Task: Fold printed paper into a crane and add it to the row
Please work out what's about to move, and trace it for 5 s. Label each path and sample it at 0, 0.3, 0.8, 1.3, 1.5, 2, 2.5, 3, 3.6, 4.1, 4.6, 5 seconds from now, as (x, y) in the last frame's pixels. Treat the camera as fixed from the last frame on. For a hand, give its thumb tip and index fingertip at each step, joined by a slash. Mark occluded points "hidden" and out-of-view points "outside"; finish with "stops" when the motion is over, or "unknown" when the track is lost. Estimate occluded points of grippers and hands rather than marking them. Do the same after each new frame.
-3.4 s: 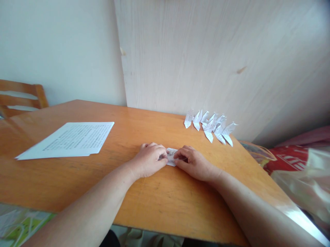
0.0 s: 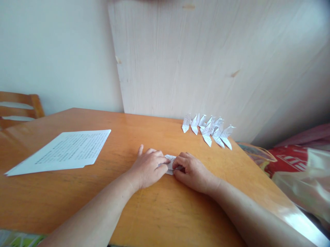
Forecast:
left hand: (165, 164)/(171, 167) (161, 165)/(171, 167) (160, 164)/(163, 168) (164, 165)/(162, 169) (163, 165)/(162, 169) (163, 166)/(166, 164) (167, 164)/(168, 167) (170, 164)/(170, 166) (170, 164)/(169, 167) (169, 165)/(169, 167) (169, 165)/(168, 167) (167, 165)/(169, 164)
right hand: (180, 171)/(174, 171) (178, 169)/(173, 170) (175, 166)/(174, 169) (175, 166)/(175, 166) (176, 166)/(176, 165) (176, 166)/(175, 165) (176, 165)/(175, 167) (189, 163)/(180, 163) (187, 178)/(175, 169) (195, 185)/(182, 173) (194, 169)/(192, 173) (179, 175)/(168, 161)

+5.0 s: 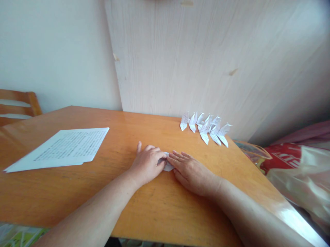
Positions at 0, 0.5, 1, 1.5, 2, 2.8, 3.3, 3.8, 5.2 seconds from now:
left hand: (164, 162)/(166, 162) (156, 159)/(161, 158) (159, 161)/(155, 167) (159, 160)/(154, 166) (162, 157)/(154, 165) (159, 165)/(151, 167) (152, 165)/(149, 168) (149, 161)/(149, 167) (153, 164)/(151, 168)

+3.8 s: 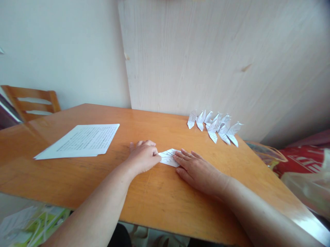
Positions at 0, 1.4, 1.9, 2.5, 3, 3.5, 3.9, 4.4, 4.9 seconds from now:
partly folded printed paper: (170, 157) (170, 157) (170, 157) (171, 157) (175, 158) stops
left hand: (157, 156)/(157, 162) (160, 159)/(159, 163) (157, 159)/(157, 162) (168, 157)/(173, 156) (168, 159)/(174, 158) (168, 159)/(176, 156) (168, 159)/(176, 159) (167, 159)/(176, 159) (174, 165)/(178, 156)

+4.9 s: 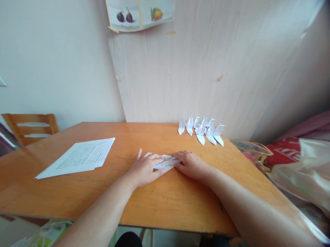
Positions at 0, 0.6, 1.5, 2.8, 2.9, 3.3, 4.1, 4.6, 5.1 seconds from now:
left hand: (165, 170)/(168, 161) (160, 166)/(165, 159) (157, 162)/(162, 160) (157, 166)/(160, 167) (157, 166)/(160, 168) (158, 173)/(159, 173) (158, 171)/(158, 172) (160, 168)/(157, 173) (157, 165)/(159, 171)
right hand: (177, 164)/(170, 158) (174, 158)/(171, 160) (176, 160)/(177, 161) (174, 165)/(171, 166) (175, 165)/(171, 167) (174, 172)/(176, 175) (172, 165)/(173, 169) stops

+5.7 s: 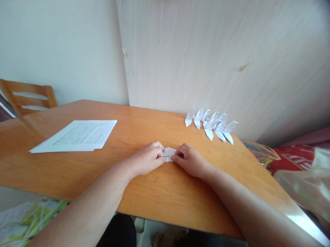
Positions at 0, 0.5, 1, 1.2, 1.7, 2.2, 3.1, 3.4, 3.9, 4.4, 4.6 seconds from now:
left hand: (166, 158)/(163, 162) (163, 158)/(161, 162) (162, 158)/(162, 160) (163, 158)/(170, 157) (165, 159)/(171, 160) (164, 158)/(171, 160) (166, 158)/(170, 160) (161, 155)/(161, 161) (162, 158)/(159, 161) stops
right hand: (174, 157)/(178, 160) (174, 157)/(178, 159) (174, 158)/(177, 158) (173, 157)/(177, 158) (178, 158)/(182, 157) (187, 158)/(190, 156) (175, 163)/(174, 165) (173, 160)/(175, 164) (171, 160)/(173, 163) (169, 161)/(173, 162) (168, 162)/(174, 162)

